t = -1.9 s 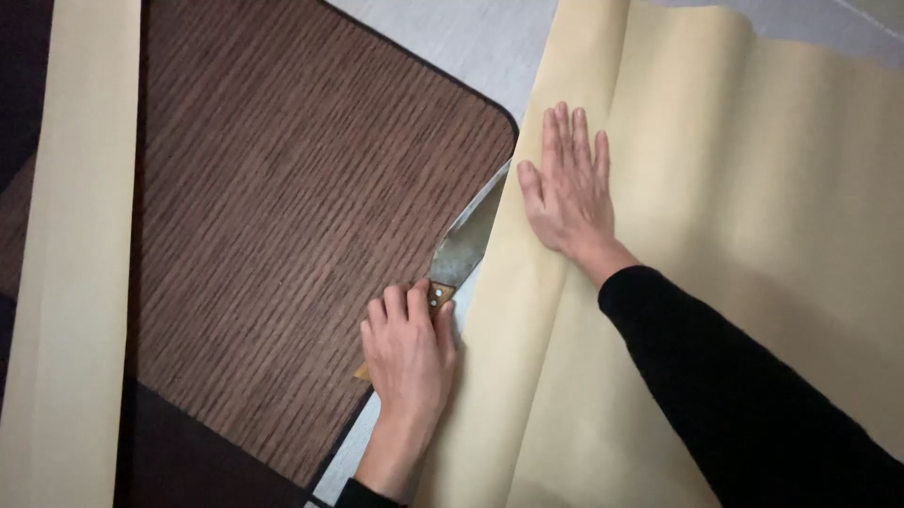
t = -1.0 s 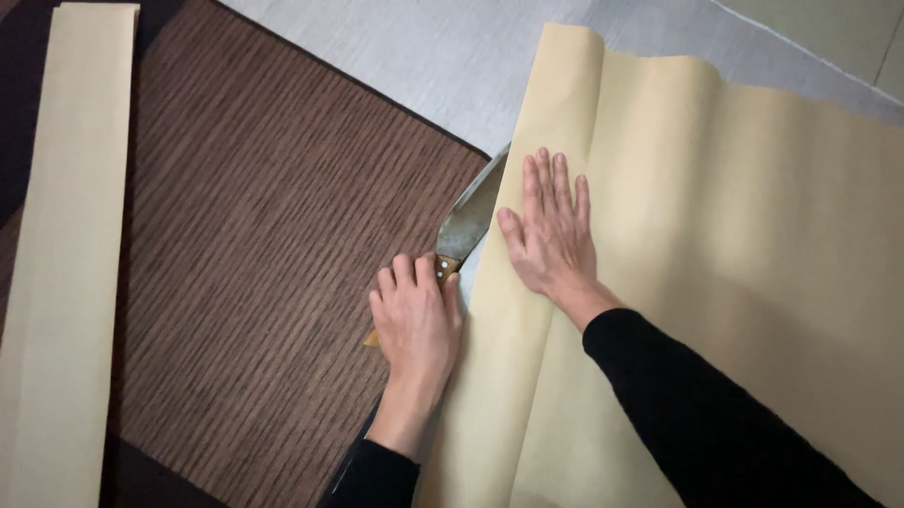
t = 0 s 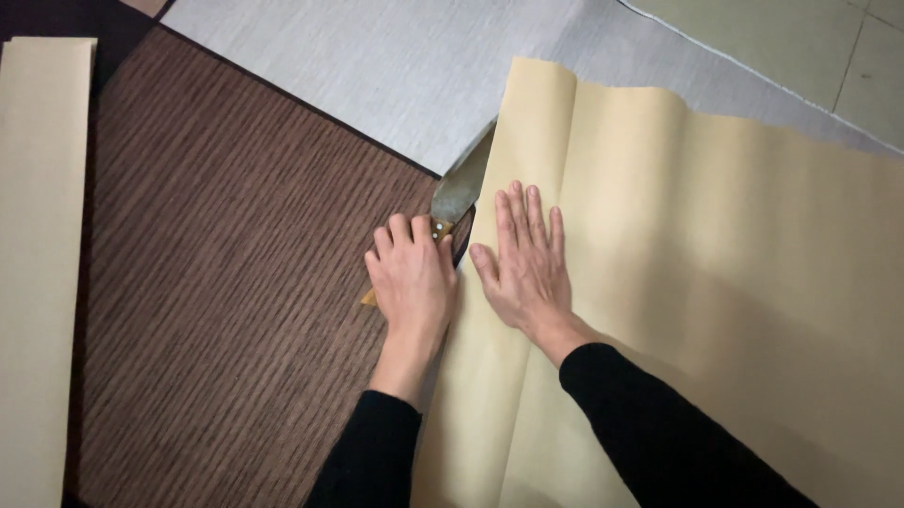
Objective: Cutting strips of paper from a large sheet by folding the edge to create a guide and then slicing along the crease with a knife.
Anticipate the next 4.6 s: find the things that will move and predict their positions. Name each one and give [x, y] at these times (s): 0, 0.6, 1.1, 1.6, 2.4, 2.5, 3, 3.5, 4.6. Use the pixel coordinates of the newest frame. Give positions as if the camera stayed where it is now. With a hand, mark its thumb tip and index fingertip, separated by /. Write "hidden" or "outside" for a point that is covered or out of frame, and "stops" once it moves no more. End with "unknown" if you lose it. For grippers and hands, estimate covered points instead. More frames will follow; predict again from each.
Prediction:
knife with wooden handle: [449, 207] [456, 172] [463, 154] [419, 191] outside stops
curled tan paper strip: [490, 325] [490, 325] [490, 325] [490, 325] [490, 325] [490, 325] [429, 310] [416, 358] outside
left hand: [451, 244]/[426, 229] [456, 209]/[431, 198] [460, 193]/[435, 182] [429, 231]/[400, 217] outside outside outside outside outside
right hand: [474, 244]/[502, 194] [471, 248]/[499, 195] [471, 252]/[496, 198] [467, 253]/[497, 200] [494, 342]/[500, 319] [508, 383]/[513, 335] [540, 472]/[544, 421] [468, 505]/[450, 476] outside

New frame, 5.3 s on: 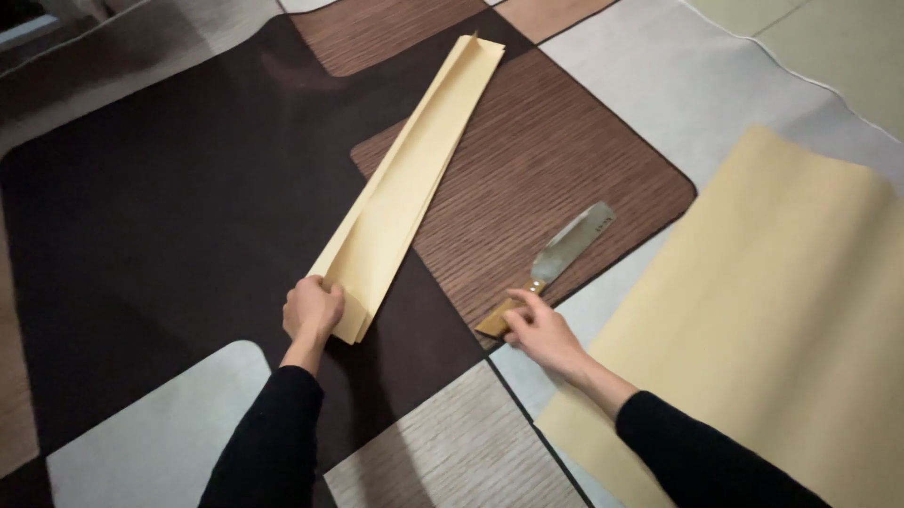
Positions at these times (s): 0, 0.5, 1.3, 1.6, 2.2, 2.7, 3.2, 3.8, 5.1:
large tan paper sheet: [763, 332] [763, 332] [763, 332] [831, 364] [863, 381] [846, 383] [850, 418] [848, 440] [839, 445]
curled tan paper strip: [407, 190] [471, 249] stops
left hand: [334, 290]/[328, 288] [466, 308]/[466, 272] [570, 384]/[552, 346] [576, 379]/[544, 347] [591, 404]/[609, 364] [616, 427]/[629, 384] [596, 429]/[624, 394] [593, 445]/[622, 406] [592, 446]/[623, 410]
right hand: [508, 316]/[508, 299] [607, 350]/[599, 331] [645, 412]/[661, 368] [639, 411]/[657, 367] [639, 400]/[654, 369] [628, 384]/[635, 392] [654, 398]/[664, 409] [661, 402]/[678, 415] [665, 407]/[680, 420]

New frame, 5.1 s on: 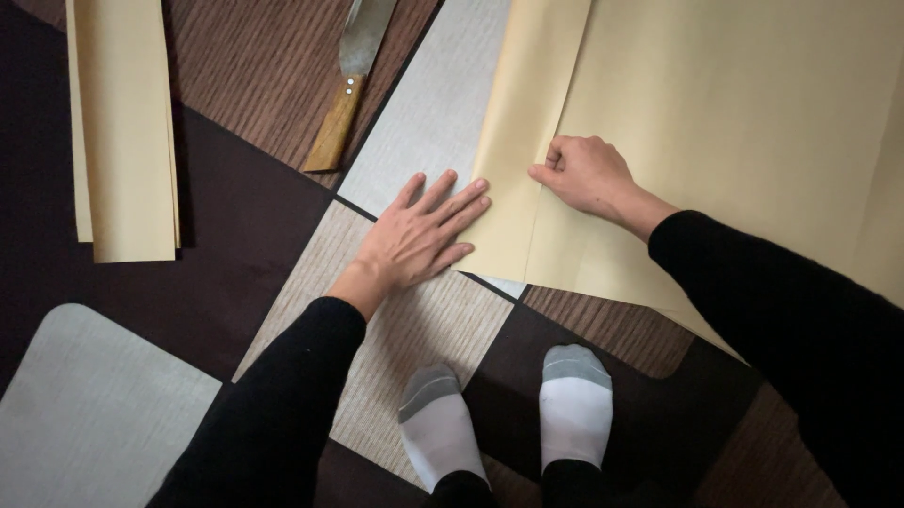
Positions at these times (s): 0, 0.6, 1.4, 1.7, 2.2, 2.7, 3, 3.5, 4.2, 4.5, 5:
large tan paper sheet: [692, 127] [690, 126] [698, 110] [687, 102] [679, 106] stops
left hand: [470, 247]/[489, 196] [467, 246]/[488, 196] [463, 259]/[476, 207] [462, 267]/[472, 219] [459, 265]/[471, 216] [459, 263]/[472, 213] [459, 264]/[471, 214] [446, 275]/[459, 226] [451, 222]/[472, 178] [458, 279]/[470, 236] [450, 294]/[443, 275]
right hand: [536, 172]/[556, 177] [536, 173]/[555, 178] [532, 178]/[559, 178] [470, 233]/[457, 205] [477, 202]/[459, 175] [476, 221]/[453, 192] [491, 160]/[468, 128] [471, 220]/[450, 193] [484, 174]/[460, 141] [482, 175]/[459, 142] [480, 182]/[458, 146]

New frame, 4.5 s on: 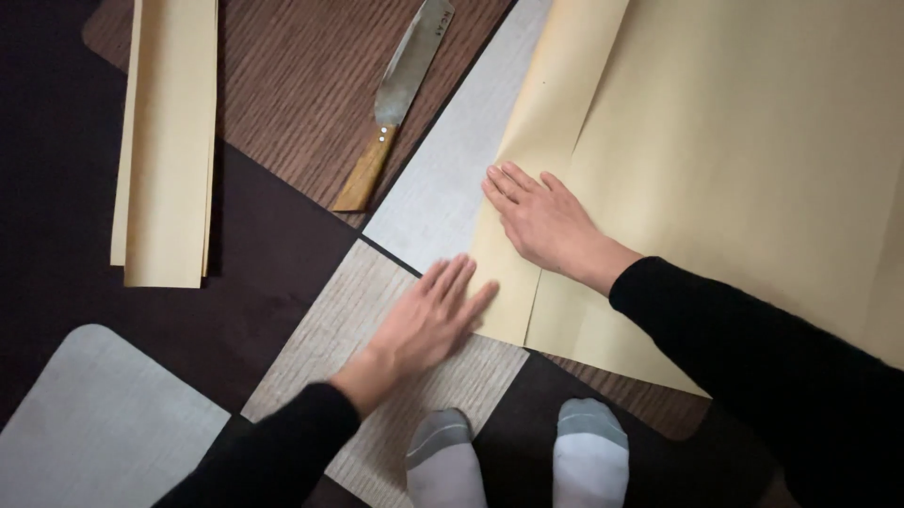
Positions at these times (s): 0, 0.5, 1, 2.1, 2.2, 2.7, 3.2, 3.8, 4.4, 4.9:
left hand: [481, 321]/[494, 278] [472, 335]/[465, 315] [476, 272]/[491, 222] [473, 267]/[490, 217] [473, 265]/[490, 214] [470, 261]/[484, 213] [527, 129]/[533, 90] [531, 135]/[537, 98] [528, 135]/[537, 88] [530, 130]/[536, 85]
right hand: [508, 217]/[486, 183] [505, 223]/[485, 187] [500, 207]/[484, 177] [500, 149]/[495, 108] [503, 128]/[501, 88] [522, 45]/[526, 8] [522, 45]/[524, 6] [507, 78]/[521, 34] outside outside

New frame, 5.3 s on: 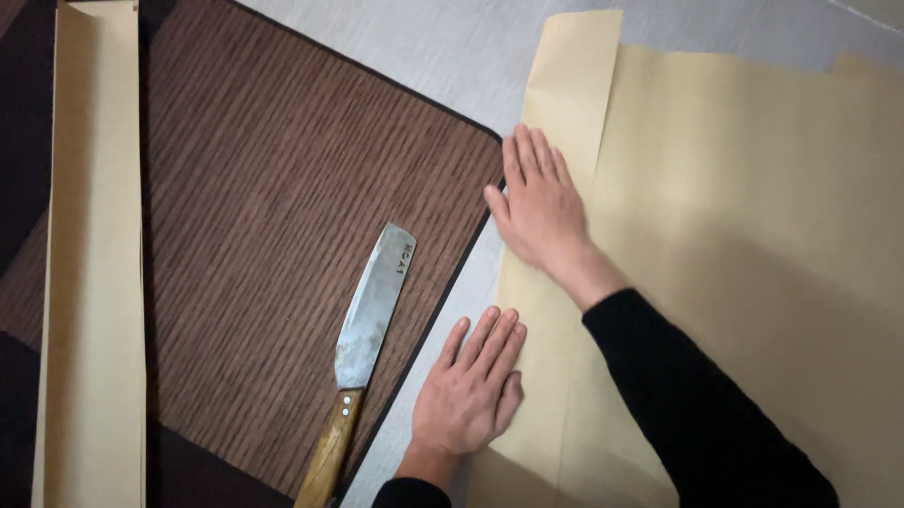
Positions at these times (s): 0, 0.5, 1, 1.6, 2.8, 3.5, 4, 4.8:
knife with wooden handle: [356, 367] [356, 367] [356, 367] [356, 367] [356, 367] [356, 367] [359, 387] outside
left hand: [519, 375]/[519, 321] [519, 374]/[521, 323] [517, 380]/[517, 328] [514, 385]/[516, 333] outside outside [359, 460]/[336, 404] outside
right hand: [490, 188]/[514, 137] [500, 122]/[524, 75] [499, 102]/[523, 60] [480, 150]/[504, 107] [507, 354]/[512, 302] [494, 457]/[504, 389] [499, 460]/[503, 396] [490, 467]/[487, 403]

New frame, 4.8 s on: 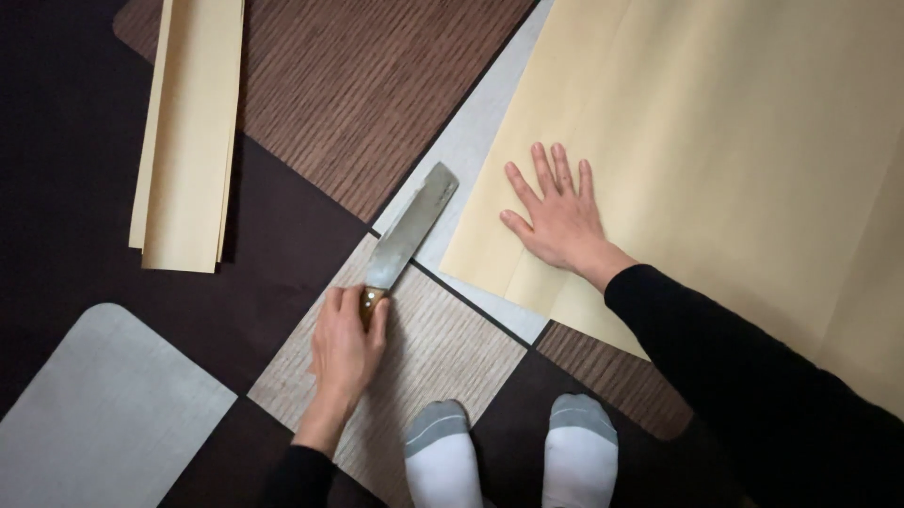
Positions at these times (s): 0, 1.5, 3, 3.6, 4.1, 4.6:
knife with wooden handle: [384, 271] [421, 348] [416, 339] [418, 329] [422, 308] [418, 310]
left hand: [388, 303]/[366, 291] [426, 382]/[403, 363] [423, 370]/[400, 352] [424, 358]/[403, 342] [428, 335]/[406, 320] [421, 340]/[400, 322]
right hand: [504, 213]/[511, 169] [507, 228]/[515, 181] [511, 228]/[519, 179] [511, 230]/[525, 178] [512, 231]/[529, 176] [512, 231]/[534, 175]

